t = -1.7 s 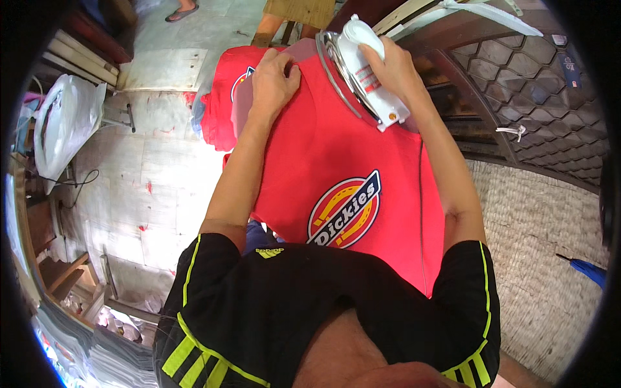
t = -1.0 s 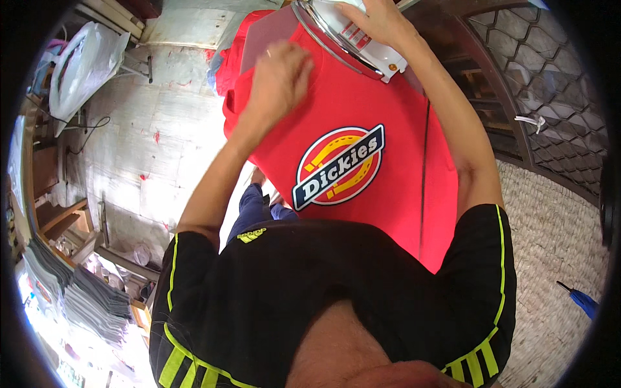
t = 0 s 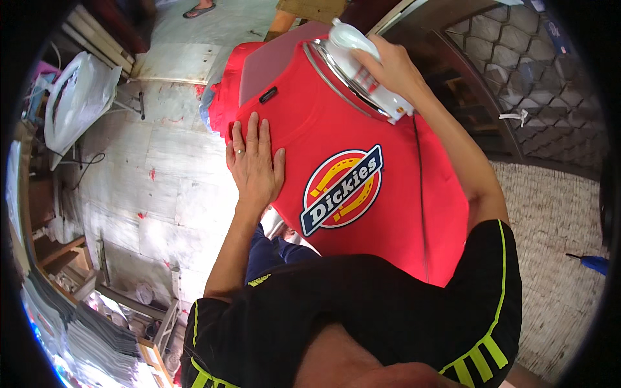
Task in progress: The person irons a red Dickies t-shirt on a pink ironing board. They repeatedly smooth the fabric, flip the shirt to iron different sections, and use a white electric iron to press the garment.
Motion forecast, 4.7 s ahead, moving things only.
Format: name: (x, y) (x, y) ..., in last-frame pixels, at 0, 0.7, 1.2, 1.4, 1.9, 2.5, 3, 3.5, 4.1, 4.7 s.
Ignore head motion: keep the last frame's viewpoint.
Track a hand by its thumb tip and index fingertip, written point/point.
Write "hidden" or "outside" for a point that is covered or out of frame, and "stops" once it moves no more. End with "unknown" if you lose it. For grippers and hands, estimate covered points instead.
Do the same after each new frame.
white electric iron: (359, 73) (473, 159) (440, 169) (436, 141) (414, 127) (395, 114) (448, 197) (452, 317) (452, 299) (448, 299)
red Dickies sleeveless shirt: (364, 189) (364, 189) (364, 189) (364, 189) (364, 189) (364, 189) (364, 189) (364, 189) (364, 189) (362, 205)
left hand: (279, 149)/(263, 120) (353, 72)/(344, 44) (349, 72)/(339, 39) (350, 72)/(340, 38) (350, 71)/(344, 40) (338, 60)/(339, 40) (339, 57)/(341, 36) (412, 287)/(436, 268) (339, 319)/(348, 308) (310, 244)/(315, 242)
right hand: (353, 53)/(362, 47) (478, 142)/(480, 137) (451, 153)/(453, 153) (447, 121)/(452, 128) (423, 125)/(434, 122) (401, 112)/(413, 106) (456, 188)/(460, 181) (471, 322)/(463, 320) (470, 290)/(463, 292) (466, 251)/(482, 246)

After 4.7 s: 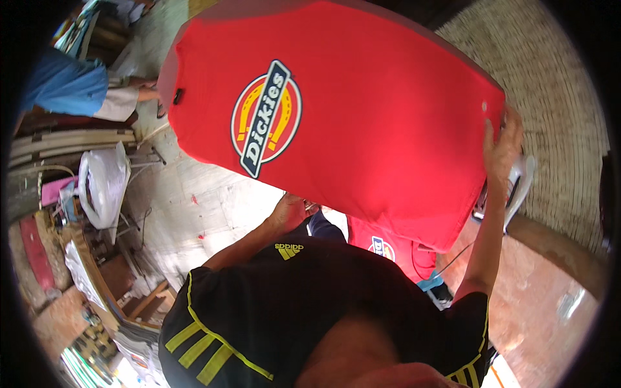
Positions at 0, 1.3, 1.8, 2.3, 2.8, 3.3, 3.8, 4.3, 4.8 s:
red Dickies sleeveless shirt: (335, 121) (406, 75) (361, 78) (416, 2) (334, 128) (326, 143) (332, 146) (336, 150) (345, 149)
left hand: (303, 185)/(314, 181) (128, 187)/(123, 159) unknown

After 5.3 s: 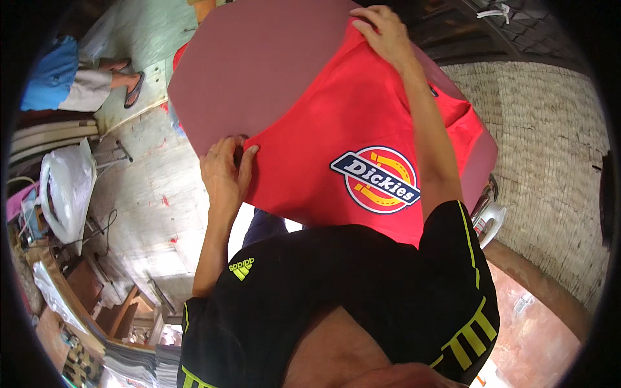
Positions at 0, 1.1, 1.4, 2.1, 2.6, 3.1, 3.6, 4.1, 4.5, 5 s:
red Dickies sleeveless shirt: (369, 182) (365, 175) (355, 172) (398, 177) (372, 180) (393, 195) (370, 182) (358, 175) stops
left hand: (256, 147)/(243, 145) (360, 48)/(380, 33) (345, 17)/(339, 12) (375, 65)/(378, 33) (451, 145)/(460, 128) (448, 143)/(463, 123) (447, 141)/(461, 120) (447, 131)/(456, 111) (447, 132)/(456, 110) (398, 79)/(406, 52)
right hand: (360, 22)/(360, 9) (389, 58)/(394, 54) (374, 54)/(381, 55) (467, 123)/(474, 119) (462, 119)/(466, 104) (450, 210)/(458, 206) (446, 225)/(449, 222) (447, 135)/(457, 124) (455, 117)/(467, 106) (436, 123)/(455, 112)

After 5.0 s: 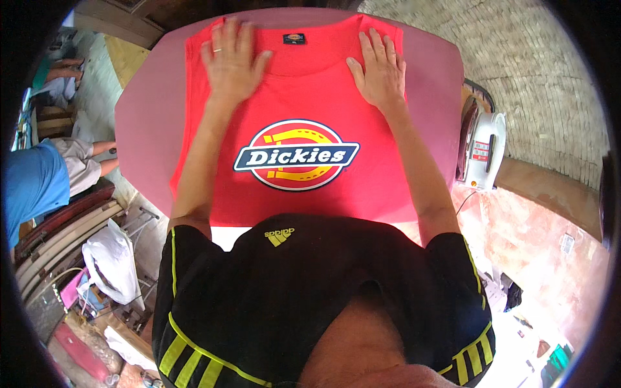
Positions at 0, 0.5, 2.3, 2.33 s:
white electric iron: (482, 150) (482, 150) (412, 80) (411, 77)
left hand: (271, 48)/(258, 21) (377, 90)/(375, 50) (377, 21)/(371, 14) (374, 20)/(369, 13)
right hand: (350, 59)/(367, 33) (458, 92)/(475, 75) (420, 53)/(430, 59) (419, 49)/(428, 53)

